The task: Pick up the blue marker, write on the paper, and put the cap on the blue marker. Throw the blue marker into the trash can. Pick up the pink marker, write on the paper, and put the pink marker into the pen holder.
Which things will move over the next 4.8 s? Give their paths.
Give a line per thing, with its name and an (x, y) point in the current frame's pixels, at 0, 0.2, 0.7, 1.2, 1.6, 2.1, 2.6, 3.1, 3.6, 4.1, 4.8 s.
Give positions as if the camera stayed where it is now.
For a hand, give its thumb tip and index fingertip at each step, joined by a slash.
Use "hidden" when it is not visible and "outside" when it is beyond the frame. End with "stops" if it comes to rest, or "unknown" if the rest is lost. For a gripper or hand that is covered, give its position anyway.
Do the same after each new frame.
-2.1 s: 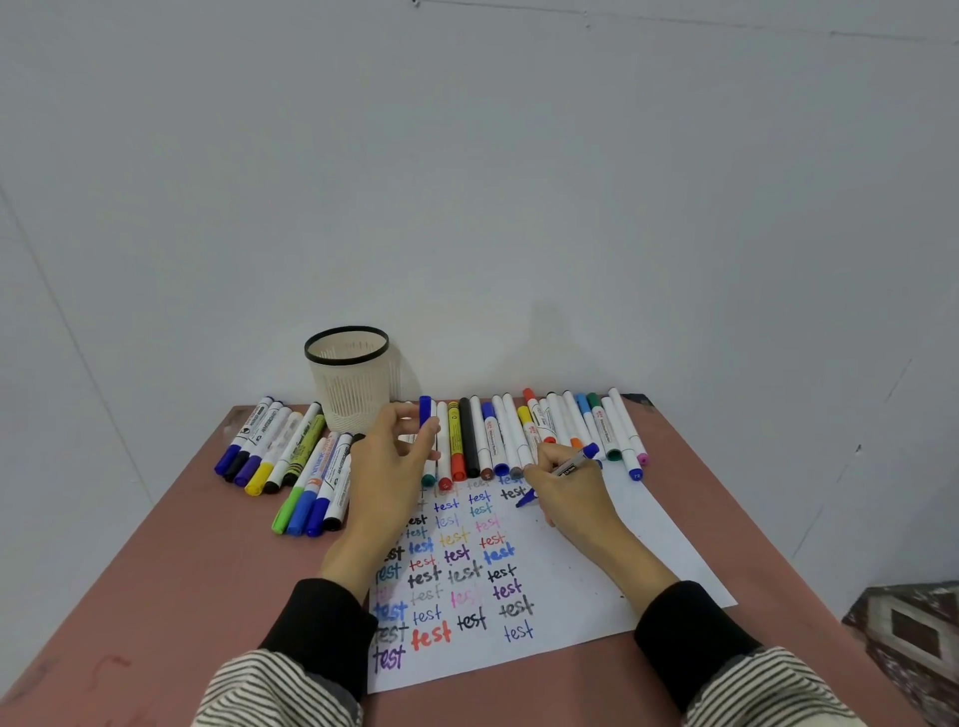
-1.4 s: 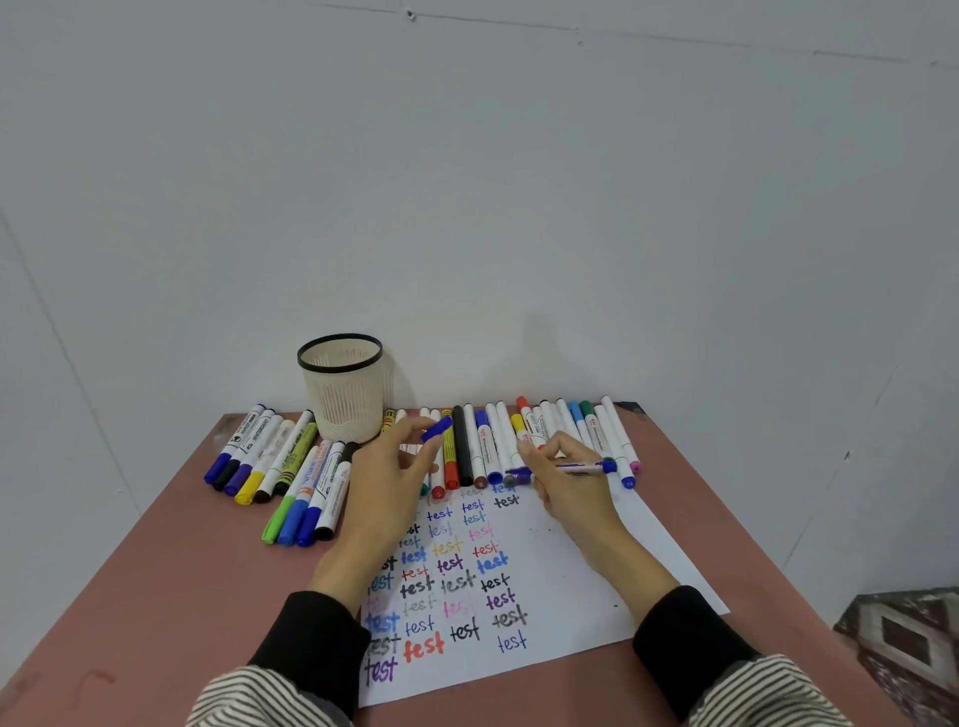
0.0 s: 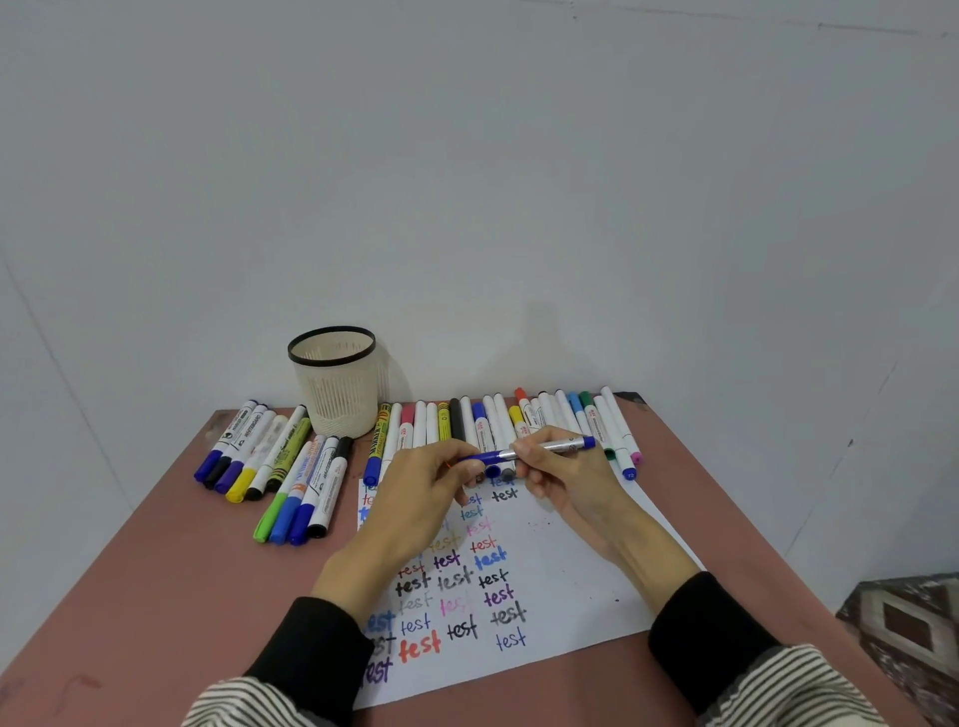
slim blue marker: (536, 450) (533, 441) (623, 426) outside outside hidden hidden hidden hidden hidden hidden
blue marker cap: (482, 459) (479, 445) (572, 428) (901, 561) outside hidden hidden hidden hidden hidden hidden
white paper with test writing: (524, 585) (524, 585) (528, 577) (508, 514) (548, 516) (551, 521) (531, 500) (523, 540) (522, 562) stops
left hand: (477, 457)/(488, 463) (474, 444)/(484, 447) (511, 452)/(519, 443) (798, 547)/(772, 512) (803, 556)/(765, 521) (793, 539)/(766, 521) (628, 481)/(636, 471) (522, 493)/(544, 480) (405, 446)/(410, 448) (385, 455)/(371, 461) (393, 468)/(355, 472)
right hand: (515, 445)/(515, 453) (514, 434)/(507, 442) (627, 398)/(609, 423) outside outside outside (823, 500)/(801, 487) (667, 517)/(661, 508) (507, 504)/(519, 491) (503, 500)/(520, 484) (506, 501)/(521, 484)

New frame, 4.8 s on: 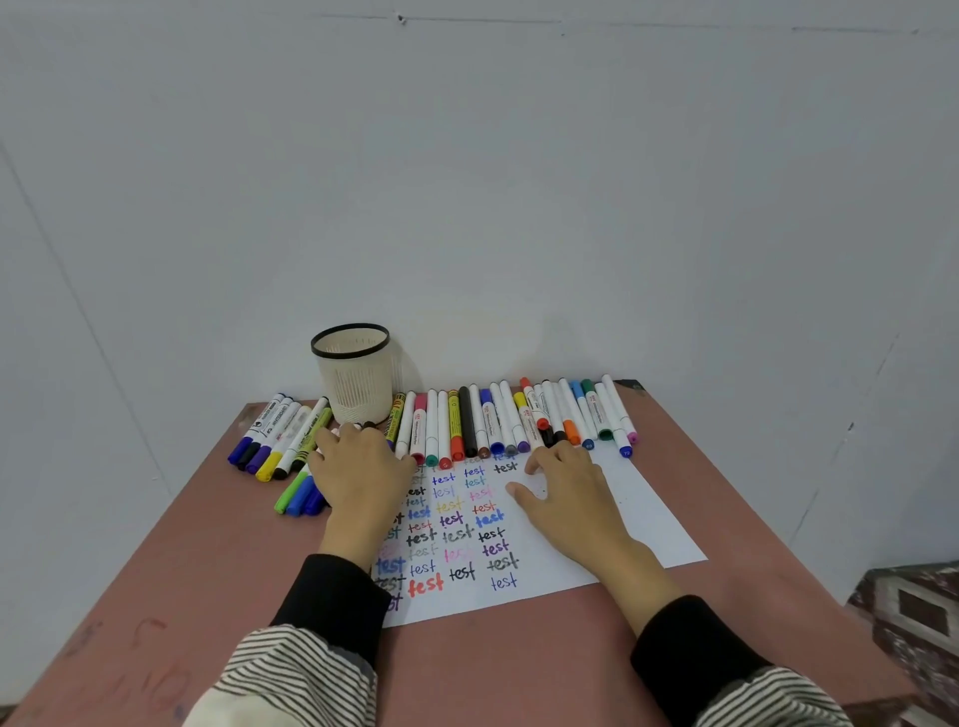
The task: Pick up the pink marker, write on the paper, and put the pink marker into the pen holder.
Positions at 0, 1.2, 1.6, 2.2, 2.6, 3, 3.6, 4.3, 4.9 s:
white marker with pink ends: (620, 409) (620, 409) (620, 409) (620, 409) (620, 409) (620, 409) (620, 409) (619, 400) (611, 370)
white marker with gold ends: (405, 424) (402, 434) (394, 522) (391, 544) (400, 541) stops
left hand: (408, 450)/(374, 454) (410, 469)/(409, 454) (412, 474)/(405, 453) (448, 484)/(434, 439) (448, 490)/(456, 447) (448, 494)/(450, 455) (451, 450)/(447, 436) (457, 453)/(454, 434) (442, 436)/(448, 424)
right hand: (509, 476)/(524, 461) (509, 475)/(524, 462) (510, 475)/(524, 462) (520, 471)/(532, 459) (517, 473)/(530, 461) (516, 470)/(525, 435) (554, 434)/(556, 415) (620, 410)/(628, 417) (602, 366)/(594, 377)

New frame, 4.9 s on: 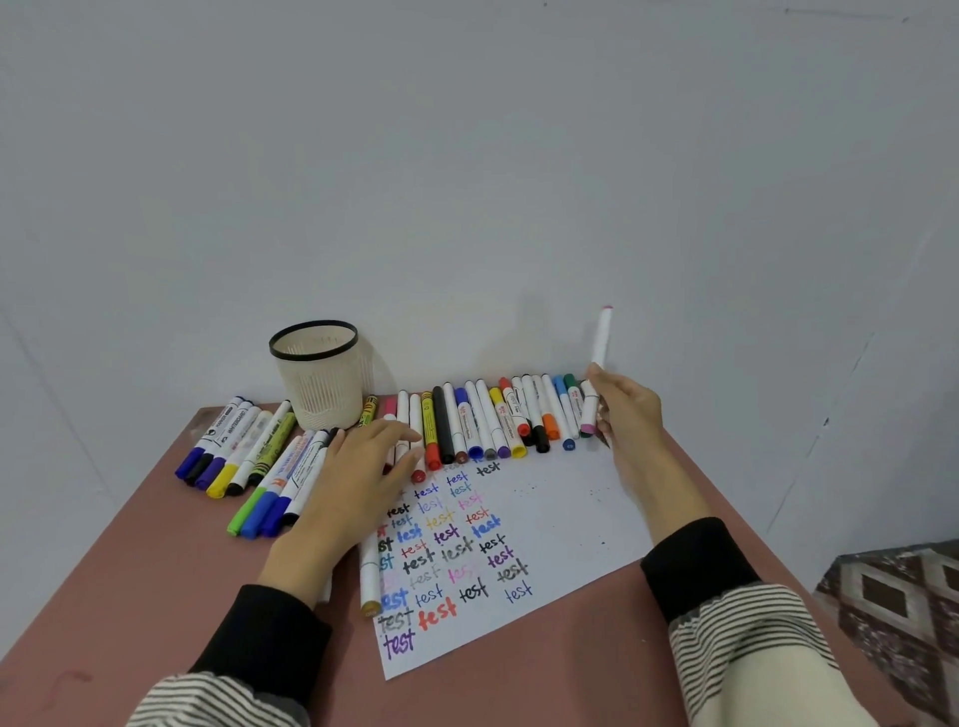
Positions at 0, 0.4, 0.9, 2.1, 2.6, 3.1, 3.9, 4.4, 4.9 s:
white marker with pink ends: (596, 372) (514, 418) (508, 433) (509, 433) (561, 425) (539, 440) (539, 440) (549, 434) (554, 440)
white cap with pink end: (604, 321) (454, 426) (463, 448) (464, 455) (395, 423) (410, 442) stops
left hand: (417, 445)/(423, 431) (437, 435)/(435, 399) (458, 451)/(466, 439) (474, 467)/(450, 462) (410, 412)/(411, 442) (426, 434)/(417, 460) stops
right hand: (587, 367)/(579, 379) (501, 400)/(488, 415) (499, 414)/(519, 429) (495, 406)/(506, 426) (510, 396)/(506, 421) (491, 443)/(511, 469) (496, 444)/(511, 463) (502, 434)/(516, 457) (497, 430)/(506, 460)

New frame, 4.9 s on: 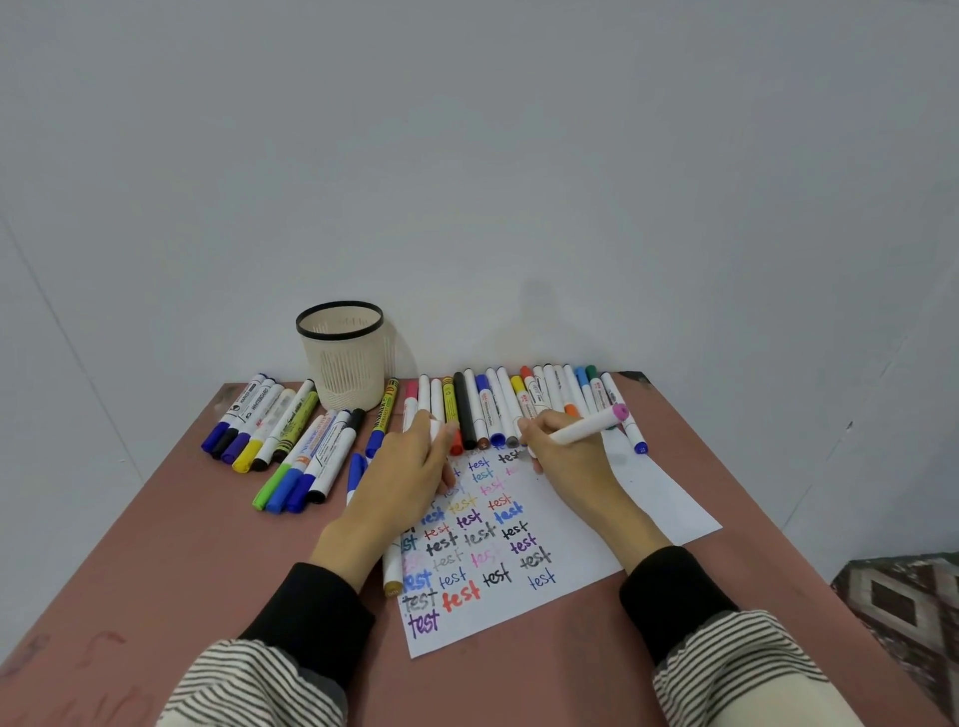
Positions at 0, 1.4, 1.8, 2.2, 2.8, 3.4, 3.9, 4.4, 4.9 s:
white marker with pink ends: (578, 430) (575, 423) (571, 424) (620, 413) (565, 408) (561, 409) (544, 414) (541, 416) (535, 417)
white cap with pink end: (436, 427) (436, 429) (435, 429) (446, 414) (461, 415) (467, 418) (478, 422) (474, 421) (466, 426)
left hand: (453, 421)/(443, 446) (456, 421)/(444, 446) (456, 422)/(444, 449) (467, 415)/(456, 433) (461, 418)/(465, 406) (462, 422)/(467, 405) (476, 428)/(480, 409) (473, 427)/(475, 408) (466, 433)/(473, 412)
right hand: (521, 418)/(528, 448) (532, 425)/(533, 451) (539, 424)/(543, 446) (581, 371)/(573, 401) (548, 384)/(552, 401) (548, 387)/(556, 405) (536, 391)/(543, 408) (530, 392)/(540, 411) (521, 395)/(538, 417)

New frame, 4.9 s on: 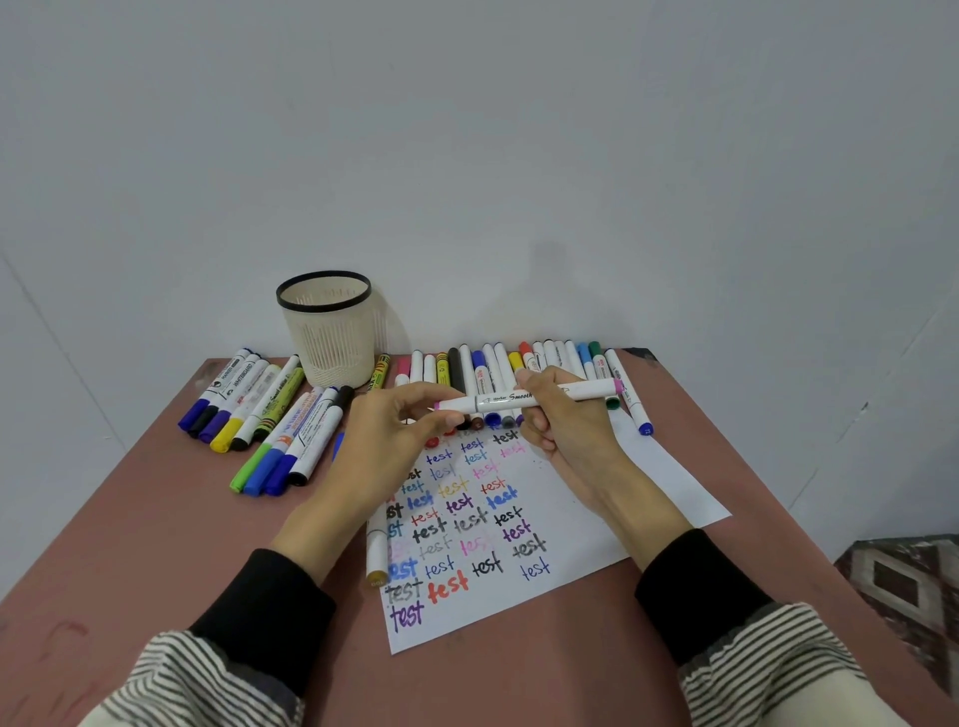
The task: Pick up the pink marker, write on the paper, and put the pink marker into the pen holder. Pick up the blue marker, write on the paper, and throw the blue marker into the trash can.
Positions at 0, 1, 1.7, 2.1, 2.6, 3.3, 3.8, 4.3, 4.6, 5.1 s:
white marker with pink ends: (530, 396) (590, 362) (425, 354) (312, 260) (339, 290) stops
white cap with pink end: (457, 405) (567, 426) hidden hidden hidden hidden hidden hidden hidden hidden
white marker with blue ends: (628, 393) (628, 393) (628, 393) (628, 393) (628, 393) (627, 379) (592, 322) (576, 370) (558, 387) (561, 388)
white cap with blue end: hidden hidden hidden hidden hidden hidden (584, 265) (508, 377) (500, 408) (505, 411)
left hand: (457, 413)/(465, 391) (436, 380)/(446, 370) (395, 338)/(409, 335) (303, 237)/(305, 227) (419, 362)/(422, 347) (465, 400)/(456, 382) (454, 380)/(460, 374) (480, 390)/(480, 365) (504, 412)/(509, 405) (525, 412)/(494, 433)
right hand: (517, 373)/(535, 397) (575, 336)/(563, 358) (551, 397)/(550, 362) (543, 409)/(540, 378) (557, 413)/(546, 370) (638, 396)/(639, 384) (596, 340)/(572, 348) (571, 348)/(557, 367) (534, 361)/(566, 388) (539, 374)/(570, 387)

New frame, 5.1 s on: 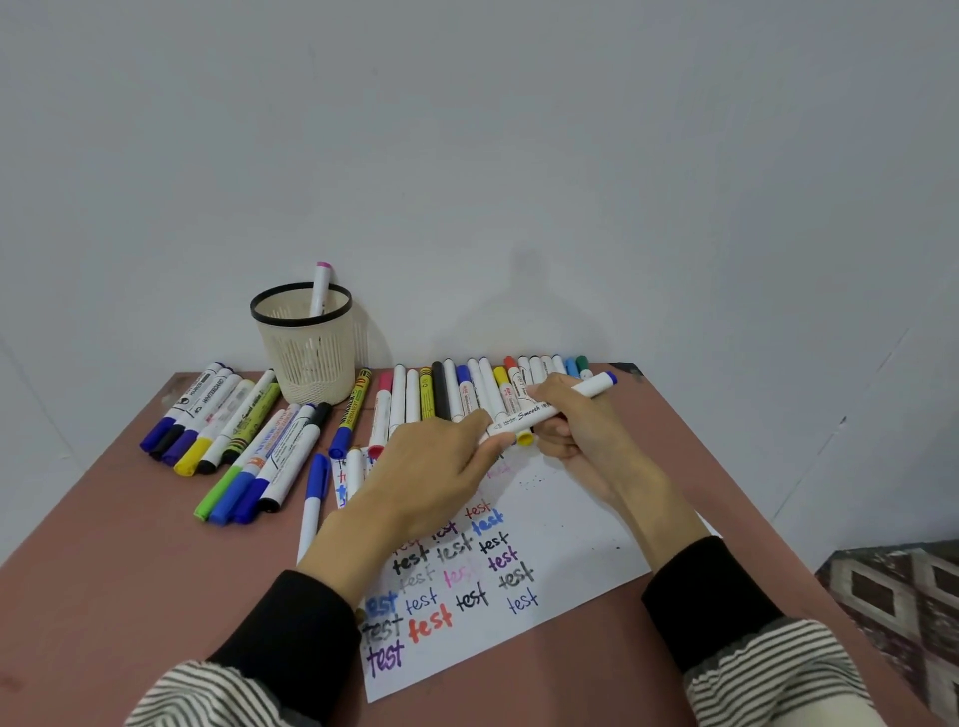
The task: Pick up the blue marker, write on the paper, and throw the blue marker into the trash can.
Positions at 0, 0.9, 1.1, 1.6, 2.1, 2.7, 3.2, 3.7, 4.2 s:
white marker with blue ends: (550, 409) (566, 423) (560, 418) (556, 423) (558, 418) (565, 416) (564, 412) (571, 401) (562, 405)
white cap with blue end: (491, 432) (386, 386) (388, 388) (392, 390) (394, 392) (393, 391) (404, 388) (434, 389) (465, 415)
left hand: (512, 434)/(479, 455) (396, 367)/(402, 390) (397, 371)/(406, 398) (406, 373)/(409, 404) (408, 374)/(409, 404) (409, 376)/(410, 407) (422, 378)/(422, 407) (436, 386)/(457, 374) (466, 413)/(480, 413)
right hand: (526, 392)/(558, 406) (501, 406)/(497, 433) (498, 429)/(514, 456) (498, 435)/(510, 460) (506, 432)/(517, 453) (510, 419)/(523, 446) (514, 418)/(532, 444) (550, 360)/(519, 388) (541, 376)/(535, 404)

